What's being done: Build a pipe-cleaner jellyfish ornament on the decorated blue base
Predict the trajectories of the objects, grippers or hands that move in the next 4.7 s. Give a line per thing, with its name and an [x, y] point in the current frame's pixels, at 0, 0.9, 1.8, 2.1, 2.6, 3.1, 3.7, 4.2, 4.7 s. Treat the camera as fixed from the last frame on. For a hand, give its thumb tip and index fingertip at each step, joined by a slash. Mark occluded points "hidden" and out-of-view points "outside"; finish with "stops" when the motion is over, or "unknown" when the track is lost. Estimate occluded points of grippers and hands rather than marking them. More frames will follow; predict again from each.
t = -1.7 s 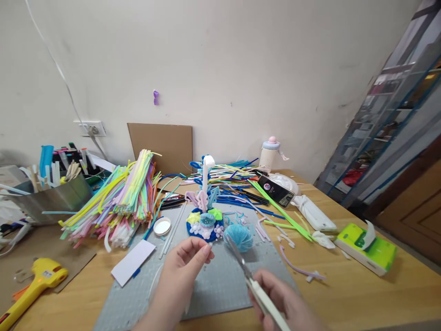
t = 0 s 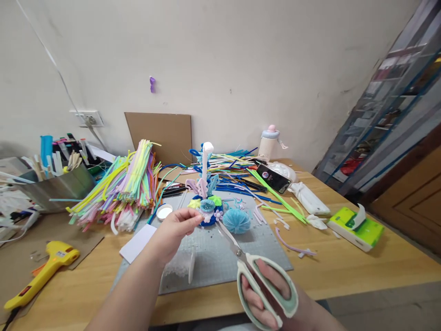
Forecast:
white-handled scissors: [249, 267] [229, 263] [216, 270] [212, 264] [211, 261] [210, 266] [208, 266] [211, 267] [285, 223]
clear bead string piece: [203, 216] [199, 223] [192, 233] [193, 232] [195, 234] [196, 239] [195, 242] [195, 243] [190, 238]
left hand: [204, 218]/[201, 223] [200, 223]/[196, 230] [196, 233]/[188, 233] [195, 234]/[190, 233] [191, 238]/[192, 235] [192, 241]/[192, 241] [193, 243]/[191, 249] [194, 244]/[192, 251] [188, 238]/[186, 241]
right hand: [255, 258]/[243, 288] [235, 244]/[225, 279] [223, 260]/[213, 283] [219, 259]/[212, 278] [215, 264]/[214, 275] [214, 274]/[213, 281] [212, 273]/[215, 280] [212, 272]/[215, 280] [282, 218]/[287, 223]

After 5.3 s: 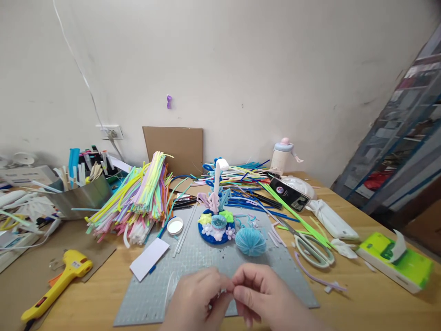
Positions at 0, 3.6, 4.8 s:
yellow hot glue gun: [70, 272] hidden [346, 302]
right hand: [229, 288]/[232, 297] [225, 281]/[218, 270] [331, 299]/[315, 289]

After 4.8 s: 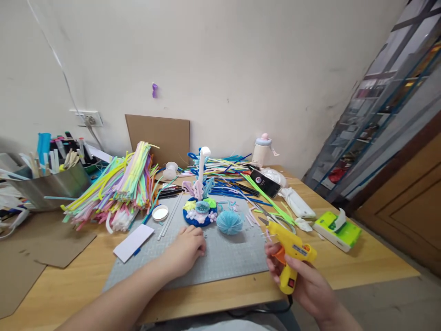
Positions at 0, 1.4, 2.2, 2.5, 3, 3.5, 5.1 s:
yellow hot glue gun: [292, 252] [247, 252] [249, 257] [250, 258] [247, 254] stops
left hand: [205, 251]/[205, 254] [212, 232]/[210, 239] [215, 237]/[213, 244] [215, 237]/[213, 244] [215, 236]/[212, 242] [214, 233]/[211, 240] [214, 231]/[211, 238]
right hand: [285, 255]/[275, 251] [255, 264]/[242, 276] [254, 267]/[246, 284] [255, 269]/[247, 286] [253, 265]/[245, 284] [250, 263]/[241, 278] [248, 262]/[238, 279]

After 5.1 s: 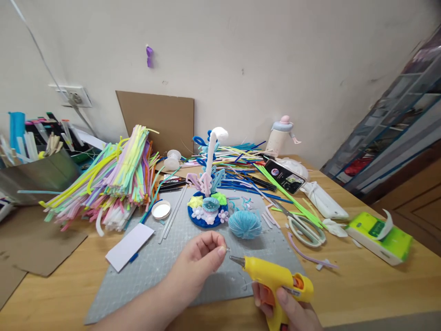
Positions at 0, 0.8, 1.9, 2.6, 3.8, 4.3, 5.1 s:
yellow hot glue gun: [277, 280] [276, 263] [285, 273] [285, 273] hidden hidden hidden
light blue pipe-cleaner jellyfish: [245, 224] [245, 224] [249, 211] [251, 237] hidden outside outside
clear bead string piece: [227, 248] [203, 224] [208, 232] [225, 290] hidden hidden hidden
left hand: [231, 248]/[225, 252] [208, 223]/[204, 226] [213, 229]/[207, 235] unknown
right hand: [278, 287]/[261, 304] [270, 246]/[289, 264] [258, 238]/[239, 199] [244, 285]/[263, 187] unknown

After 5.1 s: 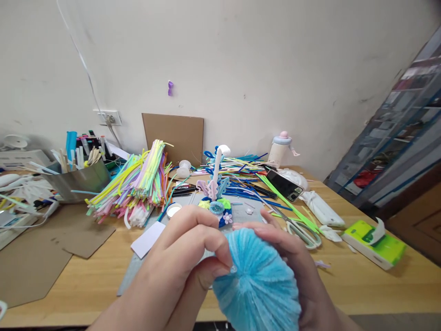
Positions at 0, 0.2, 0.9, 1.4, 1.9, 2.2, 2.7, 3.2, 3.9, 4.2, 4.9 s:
light blue pipe-cleaner jellyfish: [256, 280] [255, 281] [256, 281] [256, 282] [257, 283] [258, 283] [261, 284] [260, 284] [255, 288] [256, 288] [245, 253]
clear bead string piece: [234, 269] [232, 270] [233, 271] [234, 272] [236, 276] [236, 277] hidden hidden hidden hidden [253, 318]
left hand: [212, 256]/[223, 274] [210, 255]/[222, 272] [214, 257]/[223, 275] [218, 256]/[225, 274] [217, 259]/[229, 278] [217, 258]/[228, 280] [224, 256]/[231, 278] [221, 260]/[232, 280] [215, 261]/[227, 281] [218, 262]/[232, 287] [232, 321]/[221, 206]
right hand: [249, 317]/[258, 236] [244, 312]/[257, 236] [242, 303]/[249, 238] [240, 287]/[245, 240] [244, 307]/[251, 239] [251, 299]/[254, 241] [257, 309]/[254, 241] [251, 308]/[254, 241] [246, 310]/[249, 245] [247, 319]/[251, 246] outside/[245, 208]

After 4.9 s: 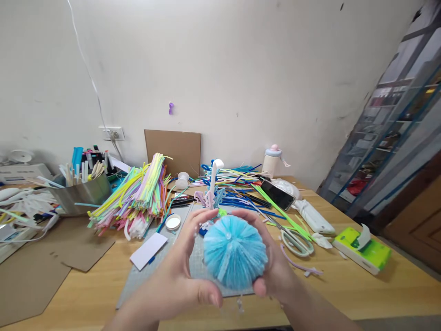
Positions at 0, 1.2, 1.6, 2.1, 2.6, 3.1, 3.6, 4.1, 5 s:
yellow hot glue gun: hidden [264, 249] [264, 249] [264, 249] [264, 249] [264, 249] [263, 260] [267, 262] [287, 250]
light blue pipe-cleaner jellyfish: [234, 251] [209, 237] [208, 246] [215, 256] [207, 253] [182, 238] [190, 248] [194, 253] [204, 266]
clear bead string piece: [239, 302] hidden hidden hidden [211, 295] [205, 289] [201, 284] [197, 279] [196, 273]
left hand: [222, 303]/[216, 213] [204, 251]/[201, 224] [212, 261]/[199, 229] [222, 277]/[208, 236] [214, 271]/[200, 235] [189, 248]/[175, 221] [184, 259]/[195, 236] [186, 270]/[203, 243] [193, 280]/[204, 275]
right hand: [265, 309]/[235, 215] [220, 257]/[203, 253] [228, 253]/[224, 250] [237, 232]/[243, 231] [229, 242]/[228, 239] [231, 258]/[228, 250] [271, 262]/[269, 260] [272, 269]/[281, 279] [290, 262]/[281, 256]

